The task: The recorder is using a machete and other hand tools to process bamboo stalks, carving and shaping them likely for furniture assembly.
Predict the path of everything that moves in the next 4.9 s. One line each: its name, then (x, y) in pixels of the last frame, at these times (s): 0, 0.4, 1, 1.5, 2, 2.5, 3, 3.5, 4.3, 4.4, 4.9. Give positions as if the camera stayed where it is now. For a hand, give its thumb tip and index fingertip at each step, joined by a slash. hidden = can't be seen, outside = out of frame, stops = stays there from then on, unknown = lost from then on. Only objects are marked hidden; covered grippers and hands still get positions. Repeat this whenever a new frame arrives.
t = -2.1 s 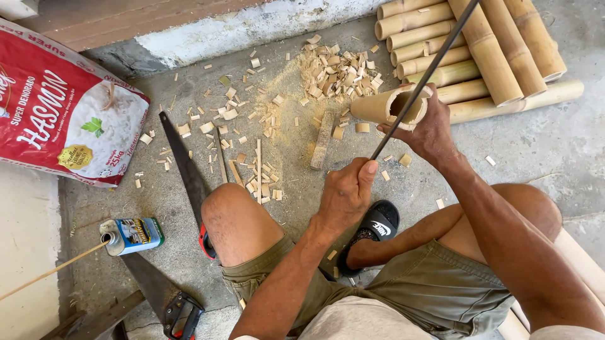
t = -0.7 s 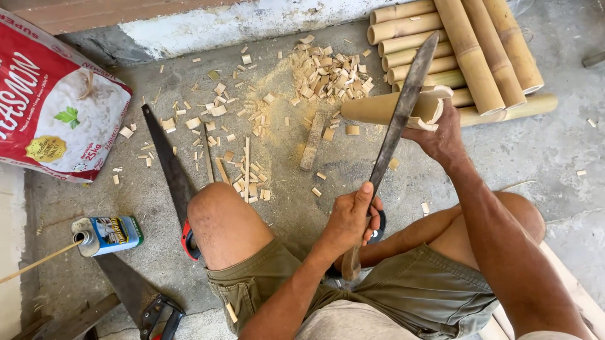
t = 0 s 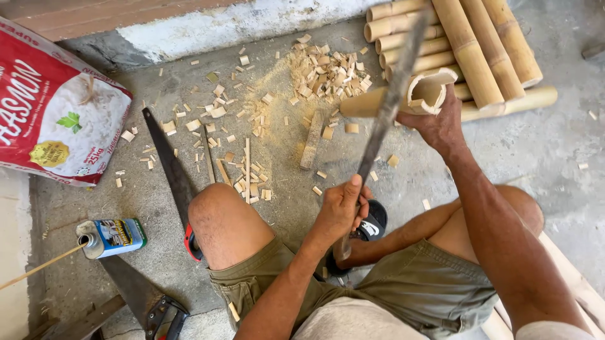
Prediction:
machete with wooden handle: (380, 130) (377, 126) (356, 164) (290, 178) (286, 182) (289, 179) (293, 189) (297, 194) (344, 134) (344, 129) (365, 115)
notched bamboo tube: (389, 101) (395, 100) (391, 115) (363, 142) (385, 71) (380, 79) (394, 85) (385, 88) (390, 88) (385, 91) (393, 83)
left hand: (351, 178)/(368, 200) (350, 181)/(368, 204) (334, 198)/(349, 217) (287, 205)/(308, 218) (291, 201)/(300, 211) (298, 202)/(306, 214) (307, 208)/(312, 217) (313, 212)/(315, 213) (348, 177)/(350, 180) (349, 171)/(351, 180) (351, 156)/(356, 176)
right hand: (394, 114)/(424, 84) (393, 116)/(421, 83) (400, 99)/(381, 107) (361, 124)/(354, 133) (366, 91)/(395, 57) (360, 98)/(390, 49) (398, 86)/(407, 61) (387, 97)/(394, 64) (367, 97)/(406, 59) (363, 98)/(401, 63) (374, 99)/(389, 76)

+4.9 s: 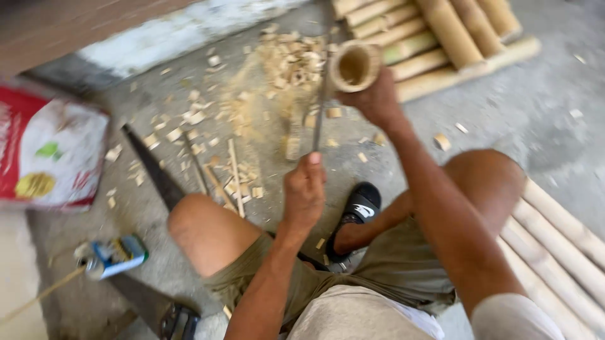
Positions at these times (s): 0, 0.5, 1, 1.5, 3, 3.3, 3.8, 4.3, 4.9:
machete with wooden handle: (320, 113) (344, 90) (344, 93) (339, 84) (342, 86) (334, 94) (338, 93) (334, 94) (343, 93)
notched bamboo tube: (350, 73) (342, 78) (338, 78) (337, 82) stops
left hand: (312, 159)/(324, 177) (330, 139)/(335, 151) (331, 140)/(336, 143) (328, 139)/(332, 154) (325, 148)/(332, 152) (320, 143)/(326, 159) (325, 144)/(330, 154) (324, 146)/(328, 155) (330, 141)/(332, 156)
right hand: (333, 93)/(344, 66) (336, 90)/(349, 69) (334, 95)/(348, 70) (333, 97)/(345, 70) (332, 102)/(354, 62) (333, 102)/(352, 68) (330, 104)/(355, 64) (335, 100)/(357, 62) (332, 98)/(358, 60)

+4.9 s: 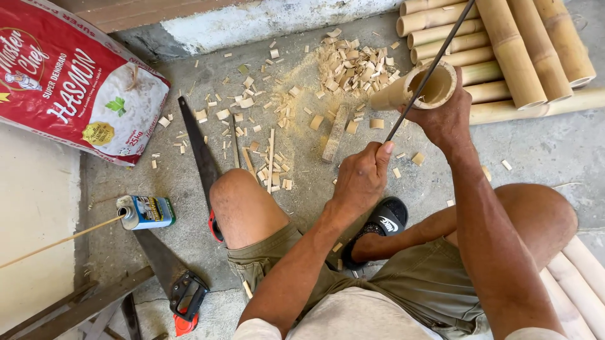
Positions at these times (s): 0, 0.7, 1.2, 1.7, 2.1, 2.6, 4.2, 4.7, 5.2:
right hand: (394, 106)/(429, 73) (393, 110)/(428, 74) (393, 112)/(423, 80) (395, 108)/(425, 77) (395, 108)/(428, 77) (395, 113)/(423, 81) (426, 107)/(449, 73) outside outside

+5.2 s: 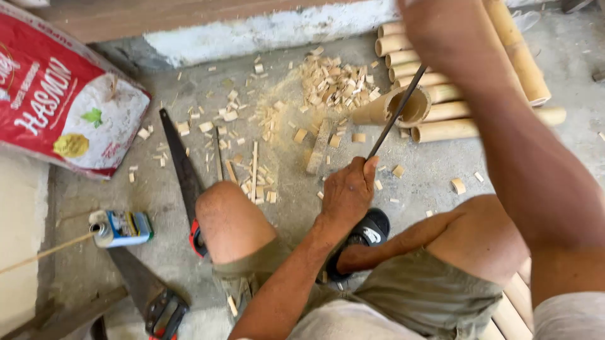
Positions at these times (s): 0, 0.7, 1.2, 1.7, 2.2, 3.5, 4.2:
machete with wooden handle: (393, 118) (393, 135) (379, 151) (391, 160) (391, 152) (386, 156) (369, 140)
notched bamboo tube: (382, 110) (388, 120) (404, 112) (404, 113) (405, 110) (400, 114) (407, 111)
left hand: (377, 163)/(368, 178) (389, 166)/(389, 185) (367, 183)/(375, 198) (375, 185)/(377, 201) (375, 186)/(378, 203) (375, 191)/(378, 209) (363, 187)/(373, 203)
right hand: (386, 19)/(386, 7) (391, 132)/(405, 109) (405, 123)/(421, 98) (407, 122)/(423, 98) (407, 118)/(424, 97) stops

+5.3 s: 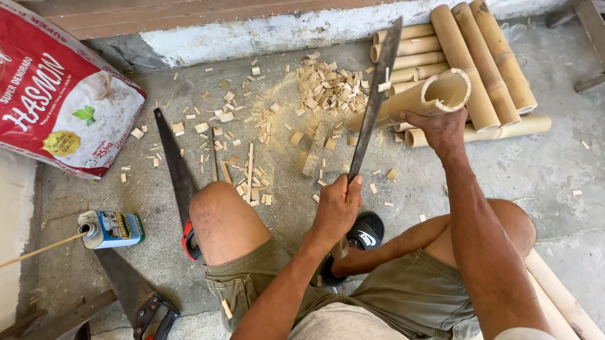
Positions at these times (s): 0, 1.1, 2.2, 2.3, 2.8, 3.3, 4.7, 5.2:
machete with wooden handle: (366, 132) (385, 144) (398, 118) (403, 114) (400, 115) (396, 118) (374, 132) (383, 134)
notched bamboo tube: (404, 105) (392, 114) (384, 117) (385, 115) (382, 113) (382, 115) (393, 113) (404, 110)
left hand: (362, 180)/(360, 194) (370, 172)/(382, 193) (379, 159)/(375, 176) (383, 158)/(378, 171) (380, 159)/(376, 171) (377, 162)/(373, 174) (359, 170)/(372, 194) (362, 178)/(372, 201)
right hand: (401, 115)/(421, 95) (388, 123)/(404, 105) (375, 130)/(396, 107) (376, 130)/(396, 108) (374, 130)/(397, 106) (373, 131)/(397, 106) (388, 125)/(401, 114) (398, 118)/(416, 102)

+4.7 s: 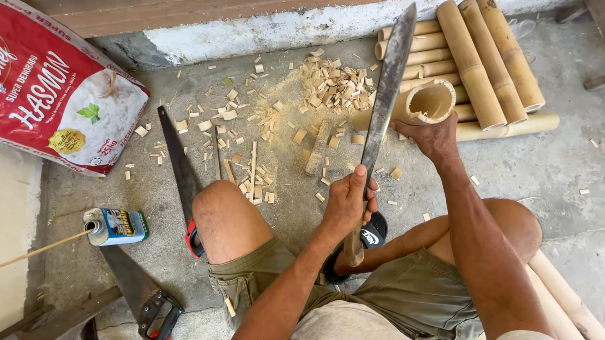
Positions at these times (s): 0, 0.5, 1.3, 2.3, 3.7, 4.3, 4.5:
machete with wooden handle: (377, 130) (387, 133) (332, 160) (418, 110) (423, 117) (410, 119) (416, 116)
notched bamboo tube: (397, 110) (409, 107) (413, 104) (397, 107) stops
left hand: (361, 169)/(375, 193) (365, 177)/(375, 200) (325, 187)/(341, 198) (393, 163)/(390, 167) (394, 163)/(390, 168) (387, 165)/(384, 172) (390, 166)/(386, 174)
right hand: (392, 122)/(405, 111) (402, 116)/(421, 99) (419, 99)/(446, 87) (388, 120)/(416, 92) stops

